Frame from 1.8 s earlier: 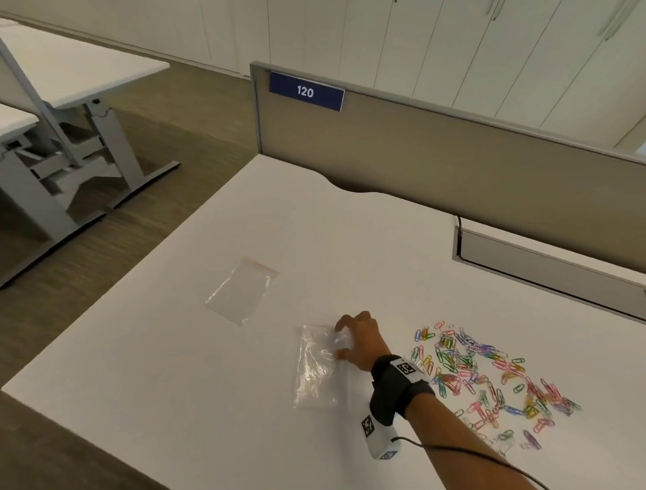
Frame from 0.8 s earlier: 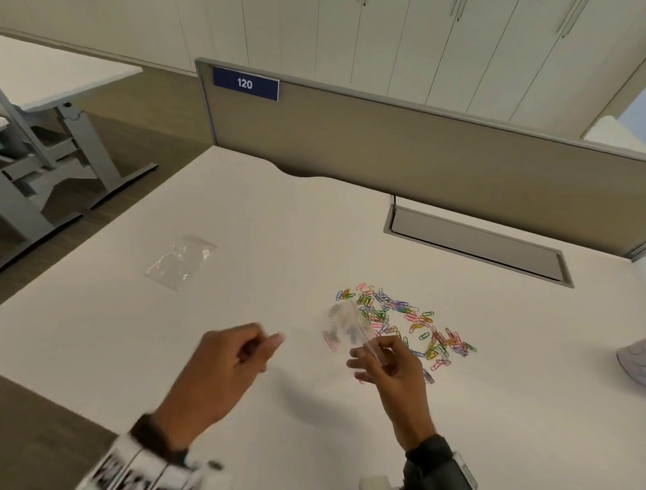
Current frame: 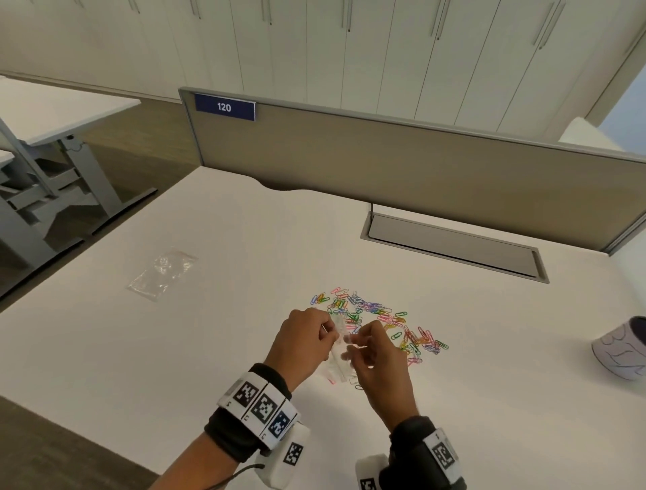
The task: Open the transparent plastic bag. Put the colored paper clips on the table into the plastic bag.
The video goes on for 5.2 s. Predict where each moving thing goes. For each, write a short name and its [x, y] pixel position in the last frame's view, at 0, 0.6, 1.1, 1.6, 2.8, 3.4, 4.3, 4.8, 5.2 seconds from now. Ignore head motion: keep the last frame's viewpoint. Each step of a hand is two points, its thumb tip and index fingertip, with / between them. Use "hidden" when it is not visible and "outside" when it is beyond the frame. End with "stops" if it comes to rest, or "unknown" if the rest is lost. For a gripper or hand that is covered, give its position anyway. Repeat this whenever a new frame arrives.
transparent plastic zip bag: [337, 349] [351, 329] [353, 338] [355, 340] [355, 346] [360, 349] [357, 343] stops
bunch of colored paper clips: [378, 323] [378, 323] [378, 323] [367, 336] [361, 332] [359, 324] [358, 330] [358, 326] [356, 324]
left hand: [338, 330]/[334, 327] [349, 319]/[344, 308] [347, 327]/[347, 329] [352, 331]/[350, 331] [353, 332]/[354, 332] [354, 332]/[356, 332] [349, 330]/[351, 331] stops
right hand: [351, 350]/[354, 347] [335, 337]/[344, 312] [388, 347]/[414, 321] [405, 347]/[397, 337] [363, 338]/[359, 334] [374, 332]/[368, 323] [366, 368]/[373, 344] [380, 331]/[368, 327] [361, 382]/[369, 335]

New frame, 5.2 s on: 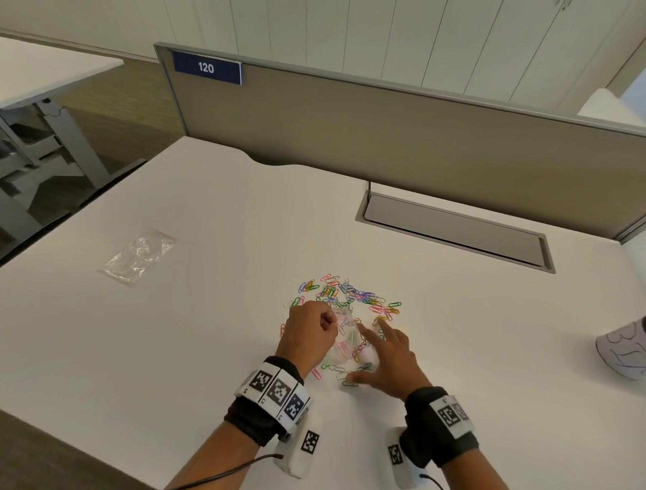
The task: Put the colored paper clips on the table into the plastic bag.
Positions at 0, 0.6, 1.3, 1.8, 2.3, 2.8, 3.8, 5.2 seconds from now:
transparent plastic zip bag: [343, 337] [342, 338] [345, 338] [344, 344] [340, 333] [343, 337] [345, 335] [297, 316]
bunch of colored paper clips: [344, 319] [349, 322] [361, 322] [346, 313] [352, 318] [355, 321] [356, 320] [335, 312]
left hand: [332, 323]/[336, 326] [335, 323]/[338, 325] [338, 324]/[339, 324] [340, 322]/[341, 320] [331, 318]/[332, 320] [335, 322]/[336, 322] [335, 320]/[337, 322] [293, 296]/[296, 297]
right hand: [348, 379]/[359, 328] [366, 340]/[364, 340] [364, 325]/[370, 322] [350, 332]/[345, 322] [383, 376]/[386, 337] [361, 361]/[370, 328] [375, 345]/[376, 338] [368, 370]/[384, 344]

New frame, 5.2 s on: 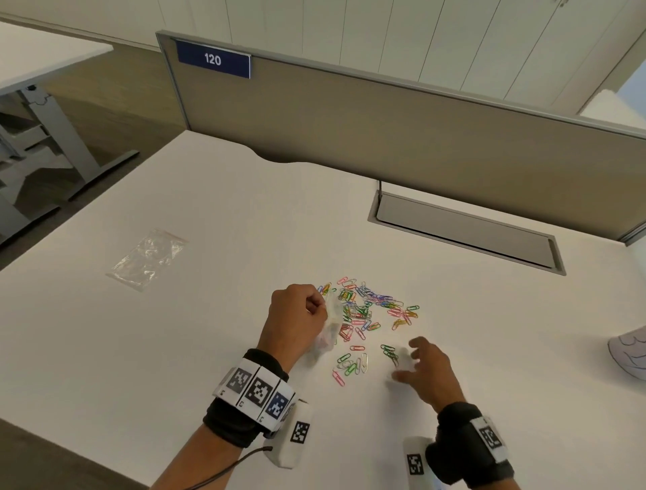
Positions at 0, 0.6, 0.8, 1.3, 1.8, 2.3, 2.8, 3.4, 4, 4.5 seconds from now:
transparent plastic zip bag: [326, 325] [279, 291] [287, 295] [309, 308] [316, 313] [314, 306] [315, 308] [317, 310] stops
bunch of colored paper clips: [365, 321] [343, 306] [345, 301] [355, 313] [352, 322] [336, 301] [346, 310] [355, 317] [357, 314] [350, 314]
left hand: [321, 305]/[324, 305] [272, 274]/[273, 275] [279, 282]/[281, 282] [300, 295]/[300, 299] [308, 299]/[308, 300] [309, 293]/[310, 295] [311, 293]/[311, 294] stops
right hand: [393, 377]/[407, 349] [299, 350]/[295, 327] [321, 344]/[330, 315] [343, 328]/[339, 323] [355, 324]/[358, 317] [322, 301]/[328, 294] [328, 301]/[325, 294] [335, 344]/[356, 320] [334, 334]/[338, 326] [352, 321]/[352, 315]

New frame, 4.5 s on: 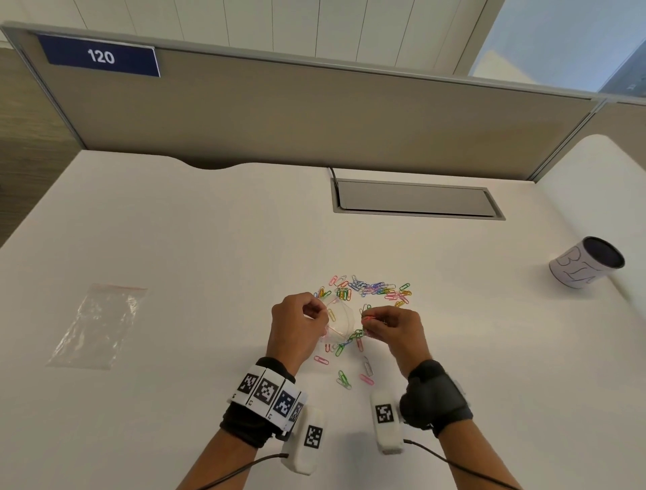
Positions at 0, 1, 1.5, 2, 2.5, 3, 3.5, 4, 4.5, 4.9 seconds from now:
transparent plastic zip bag: [339, 321] [321, 317] [283, 320] [290, 319] [313, 322] [319, 327] [322, 329] [325, 331] [322, 326] [322, 326]
bunch of colored paper clips: [363, 315] [360, 315] [348, 314] [357, 300] [359, 303] [360, 313] [357, 317] [367, 312] [362, 318] [365, 309]
left hand: [326, 310]/[326, 309] [307, 305]/[308, 308] [263, 306]/[267, 307] [274, 310]/[277, 312] [298, 315]/[300, 318] [304, 319]/[306, 323] [309, 319]/[309, 321] [314, 319]/[313, 320] [305, 316]/[308, 318] [306, 316]/[309, 318]
right hand: [367, 321]/[364, 315] [358, 339]/[367, 323] [339, 354]/[340, 330] [325, 342]/[325, 308] [343, 333]/[333, 312] [353, 322]/[347, 324] [345, 319]/[341, 314] [350, 316]/[325, 322] [348, 364]/[364, 338] [338, 351]/[335, 337]

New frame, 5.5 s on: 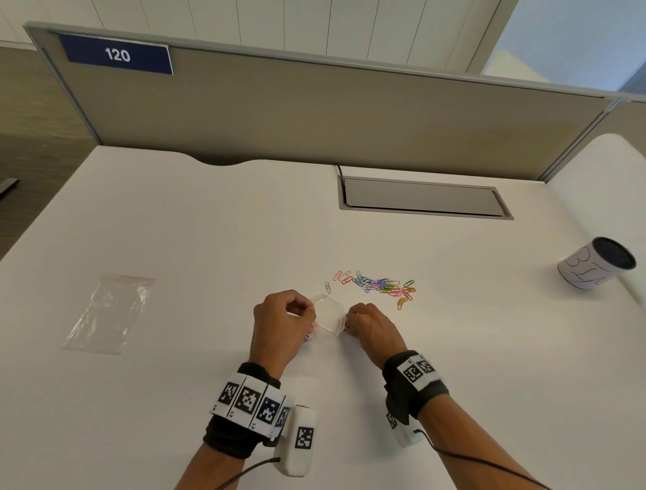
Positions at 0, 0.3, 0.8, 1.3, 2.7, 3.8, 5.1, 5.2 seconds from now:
transparent plastic zip bag: [325, 317] [327, 318] [326, 322] [325, 325] [327, 321] [328, 323] [328, 332] [329, 331]
bunch of colored paper clips: [371, 297] [368, 299] [363, 303] [375, 290] [366, 302] [363, 313] [367, 320] [367, 320]
right hand: [348, 330]/[346, 328] [356, 324]/[349, 322] [336, 313]/[331, 305] [334, 308]/[326, 302] [342, 317]/[350, 294] [362, 304]/[360, 295] [366, 349]/[374, 319] [362, 338]/[372, 310]

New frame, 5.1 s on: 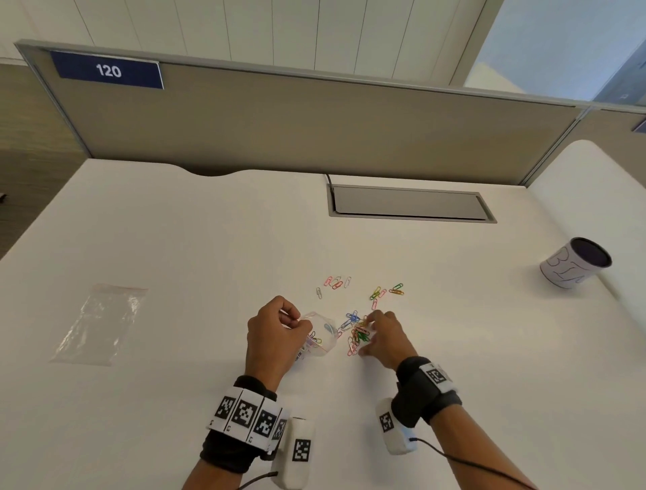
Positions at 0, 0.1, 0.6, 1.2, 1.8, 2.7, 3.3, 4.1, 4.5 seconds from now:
bunch of colored paper clips: [357, 323] [357, 323] [346, 320] [348, 316] [355, 325] [349, 324] [353, 317] [350, 318] [337, 328]
right hand: [357, 352]/[365, 322] [353, 341]/[362, 314] [330, 351]/[342, 314] [323, 316]/[328, 288] [356, 319]/[378, 292] [358, 344]/[352, 324] [355, 313]/[353, 308] [320, 337]/[311, 326] [338, 320]/[333, 311]

